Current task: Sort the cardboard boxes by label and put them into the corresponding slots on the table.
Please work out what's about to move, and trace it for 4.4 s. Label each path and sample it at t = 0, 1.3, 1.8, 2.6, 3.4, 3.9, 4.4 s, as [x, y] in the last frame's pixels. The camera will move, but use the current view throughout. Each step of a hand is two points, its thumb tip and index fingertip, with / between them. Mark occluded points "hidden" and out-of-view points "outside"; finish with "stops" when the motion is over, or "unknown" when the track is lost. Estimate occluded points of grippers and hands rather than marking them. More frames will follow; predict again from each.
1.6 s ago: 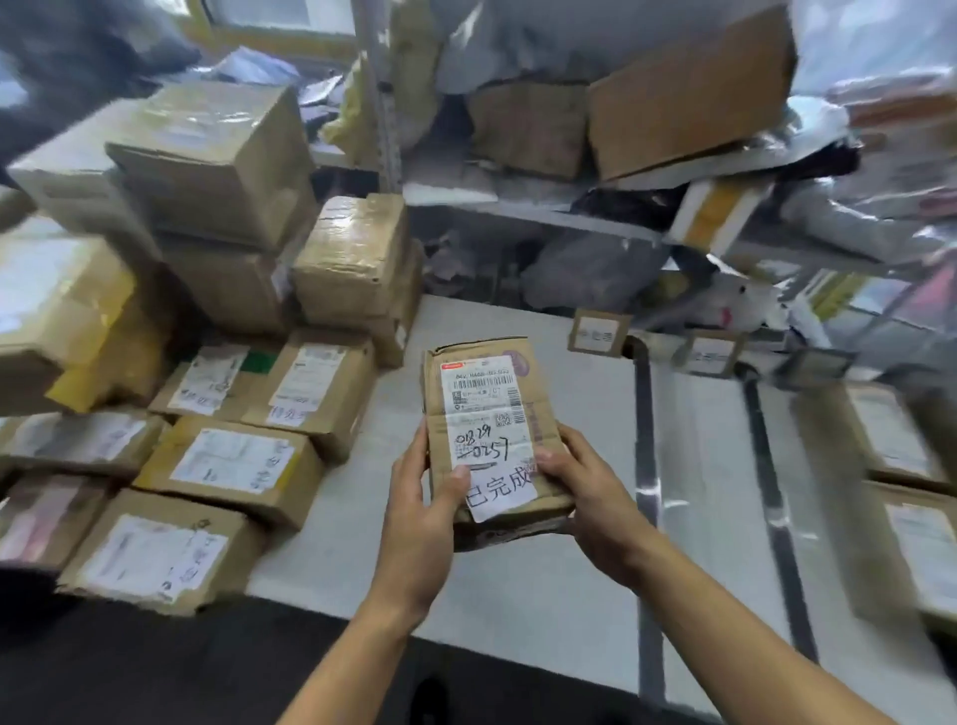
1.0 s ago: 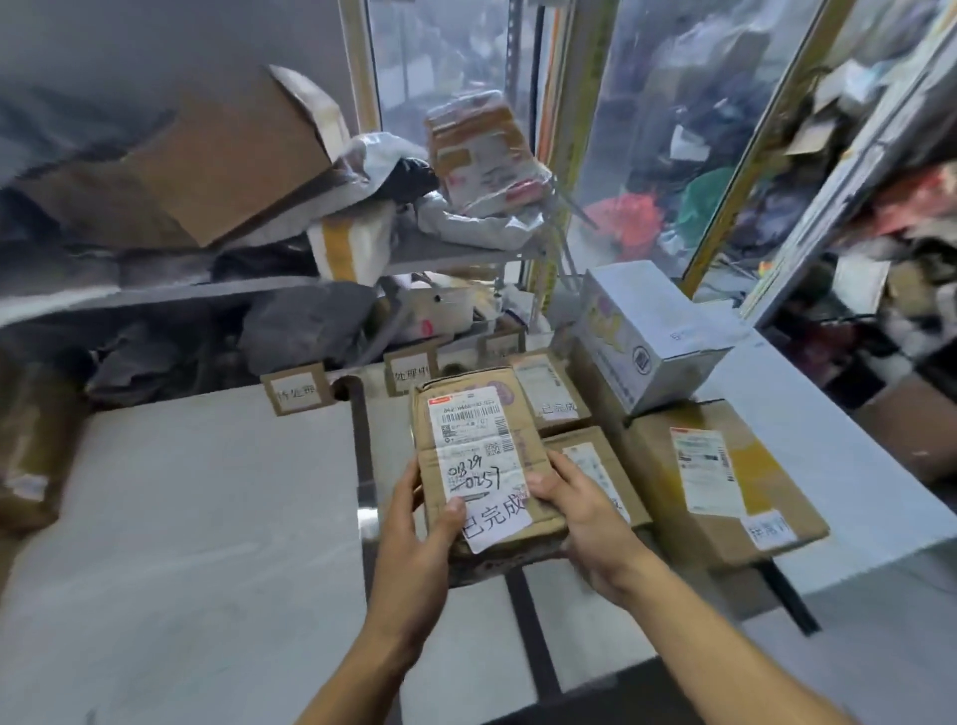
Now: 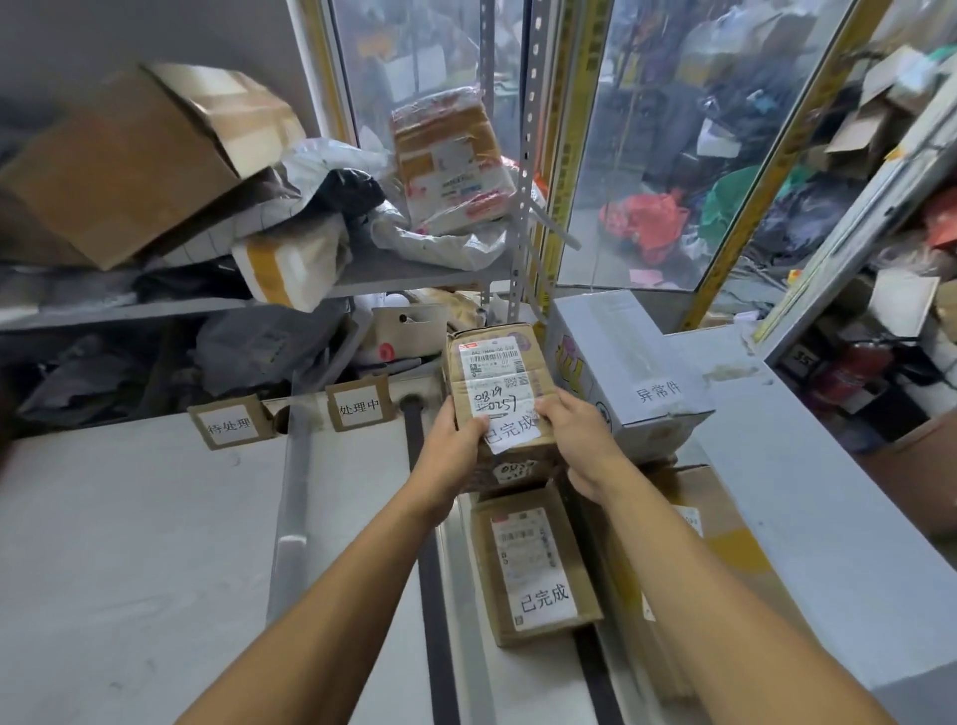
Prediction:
brown box with handwritten numbers, labeled 已完成: [501, 404] [499, 415] [521, 410] stops
left hand: [483, 419]/[485, 391] [438, 415]/[415, 383] [21, 535]/[12, 497] outside outside outside outside
right hand: [535, 403]/[516, 391] [486, 408]/[498, 372] [24, 545]/[56, 475] outside outside outside outside

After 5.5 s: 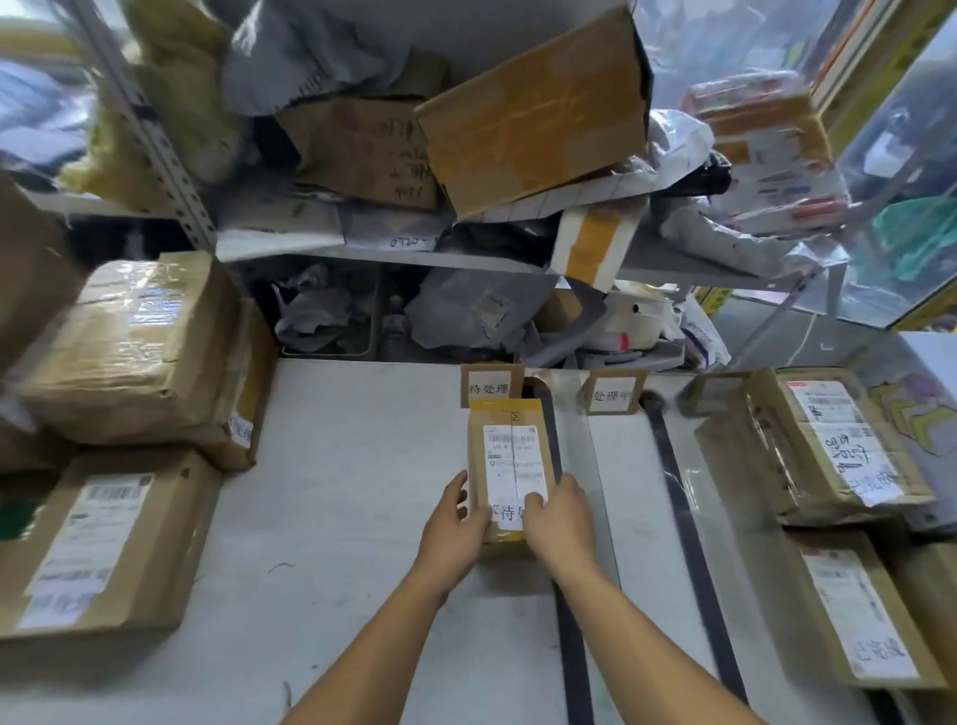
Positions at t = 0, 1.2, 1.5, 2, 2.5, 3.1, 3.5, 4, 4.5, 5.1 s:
crumpled taped box, labeled 处理中: [132, 344] [149, 338] [157, 348] [168, 351] [223, 386] [303, 398] [301, 390] [318, 412] [379, 428] [536, 408]
left hand: [486, 495]/[465, 465] [61, 385]/[37, 374] [67, 396]/[44, 383] [82, 429]/[26, 418] [136, 468]/[114, 438] [199, 469]/[180, 418] [269, 503]/[211, 430] [190, 512]/[243, 468] [245, 501]/[274, 457] [486, 496]/[495, 461]
right hand: [538, 494]/[553, 478] [128, 356]/[165, 352] [142, 371]/[146, 361] [173, 418]/[203, 368] [285, 389]/[284, 377] [323, 434]/[335, 430] [290, 454]/[303, 429] [341, 450]/[393, 418] [395, 471]/[386, 462] [593, 475]/[579, 454]

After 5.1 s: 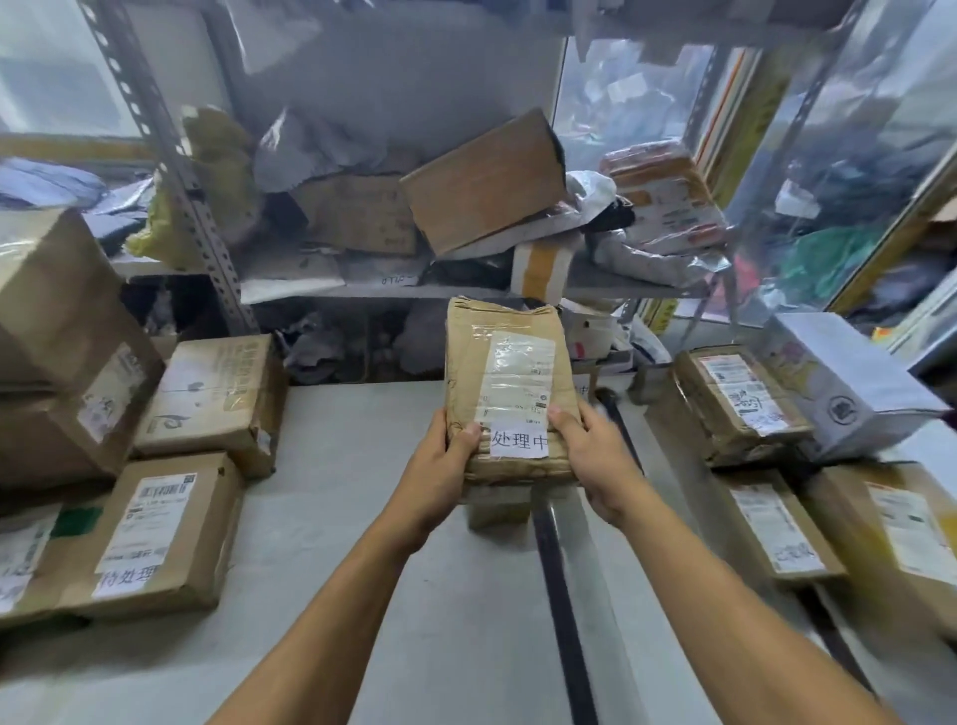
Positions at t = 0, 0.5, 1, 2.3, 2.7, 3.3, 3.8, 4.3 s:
crumpled taped box, labeled 处理中: [510, 392] [617, 438] [587, 452] [591, 447] [608, 445] stops
flat plain brown box, labeled 待处理: [153, 534] [153, 534] [153, 534] [153, 534] [153, 534] [153, 534] [178, 531] [221, 558]
left hand: [474, 418]/[478, 403] [629, 434]/[626, 437] [598, 455]/[596, 449] [610, 435]/[596, 412] [507, 409]/[497, 393] [85, 554]/[69, 534] [104, 579]/[112, 573] [175, 579]/[179, 570]
right hand: [549, 409]/[538, 397] [679, 428]/[666, 425] [648, 444]/[635, 437] [641, 425]/[639, 406] [544, 395]/[543, 367] [191, 522]/[222, 495] [187, 545]/[223, 534] [244, 564]/[253, 555]

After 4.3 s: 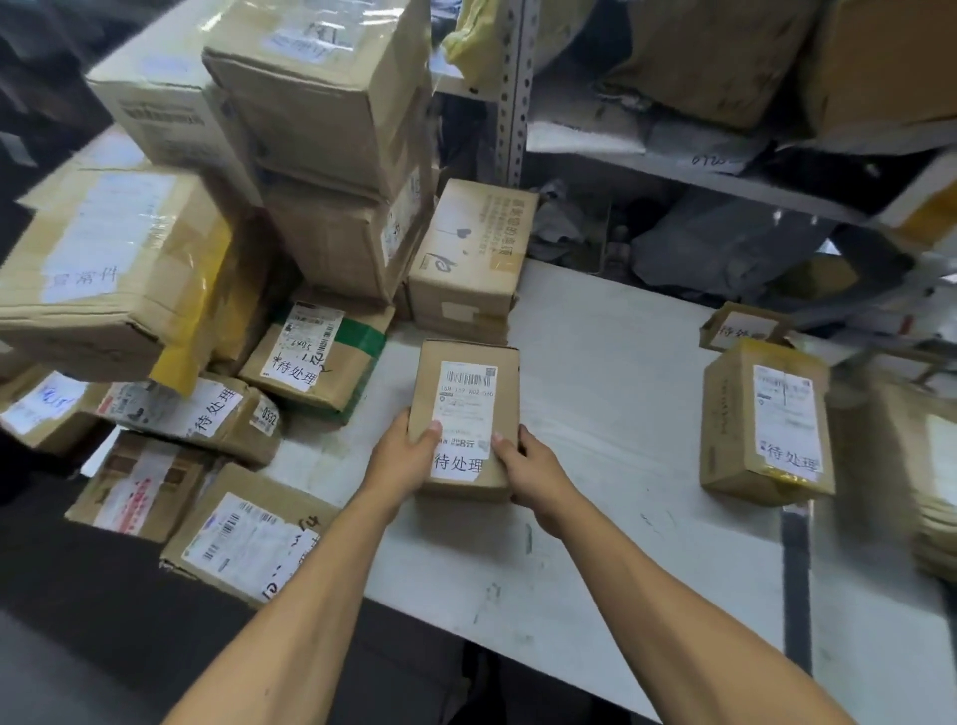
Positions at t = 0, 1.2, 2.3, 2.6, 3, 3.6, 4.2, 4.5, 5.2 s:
flat plain brown box, labeled 待处理: [465, 417] [745, 514] [757, 583] [759, 584] [771, 579] stops
printed box with wide yellow tape stripe, labeled 待处理: [474, 254] [474, 254] [474, 254] [474, 254] [474, 254] [474, 254] [491, 260] [520, 268] [523, 276]
left hand: [435, 424]/[433, 414] [763, 543]/[745, 519] [756, 612]/[733, 580] [756, 609]/[718, 571] [651, 494]/[611, 459] [432, 296]/[409, 279] [462, 279]/[435, 257] [520, 298]/[476, 275] [521, 287]/[477, 272]
right hand: [494, 435]/[493, 426] [857, 576]/[820, 552] [834, 631]/[817, 621] [834, 629]/[862, 592] [699, 486]/[711, 436] [508, 297]/[534, 295] [526, 283]/[524, 278] [544, 296]/[554, 291] [576, 299]/[592, 290]

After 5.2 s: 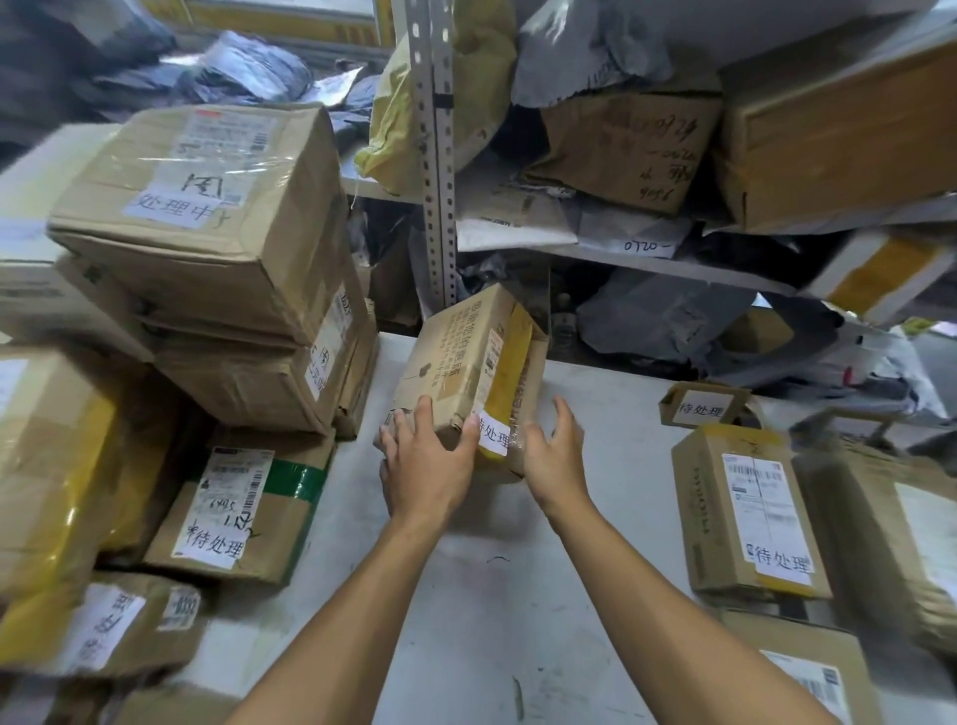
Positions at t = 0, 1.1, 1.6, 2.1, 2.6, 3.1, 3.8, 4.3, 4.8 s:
printed box with wide yellow tape stripe, labeled 待处理: [471, 381] [680, 425] [878, 568] [822, 473] [793, 477] [790, 473] [791, 469] [774, 455] [774, 455]
large clear-taped box marked 131, labeled 处理中: [206, 217] [206, 217] [206, 217] [206, 217] [206, 217] [206, 217] [206, 217] [206, 217] [263, 227]
left hand: [470, 413]/[421, 393] [705, 518]/[647, 468] outside/[905, 657] [926, 565]/[855, 513] [885, 563]/[817, 512] [890, 565]/[816, 512] [889, 554]/[778, 497] [696, 453]/[612, 401] [104, 245]/[57, 203]
right hand: [531, 413]/[546, 395] [779, 531]/[791, 465] outside outside [948, 573]/[929, 522] [953, 570]/[929, 519] outside [802, 471]/[814, 392] [295, 252]/[345, 225]

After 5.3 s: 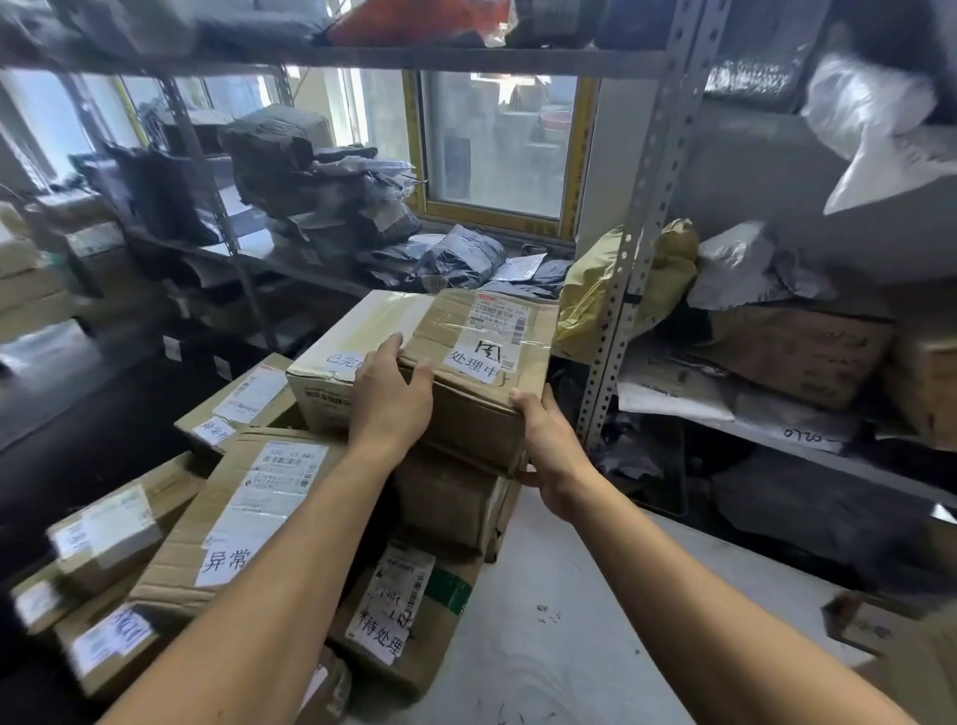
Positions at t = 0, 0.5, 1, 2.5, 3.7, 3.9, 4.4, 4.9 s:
large clear-taped box marked 131, labeled 处理中: [478, 374] [581, 398] [888, 524] outside outside outside hidden hidden
left hand: [422, 356]/[396, 332] [542, 386]/[521, 363] [887, 541]/[816, 479] outside outside outside outside [573, 614]/[533, 566]
right hand: [515, 386]/[520, 375] [650, 427]/[625, 414] outside unknown

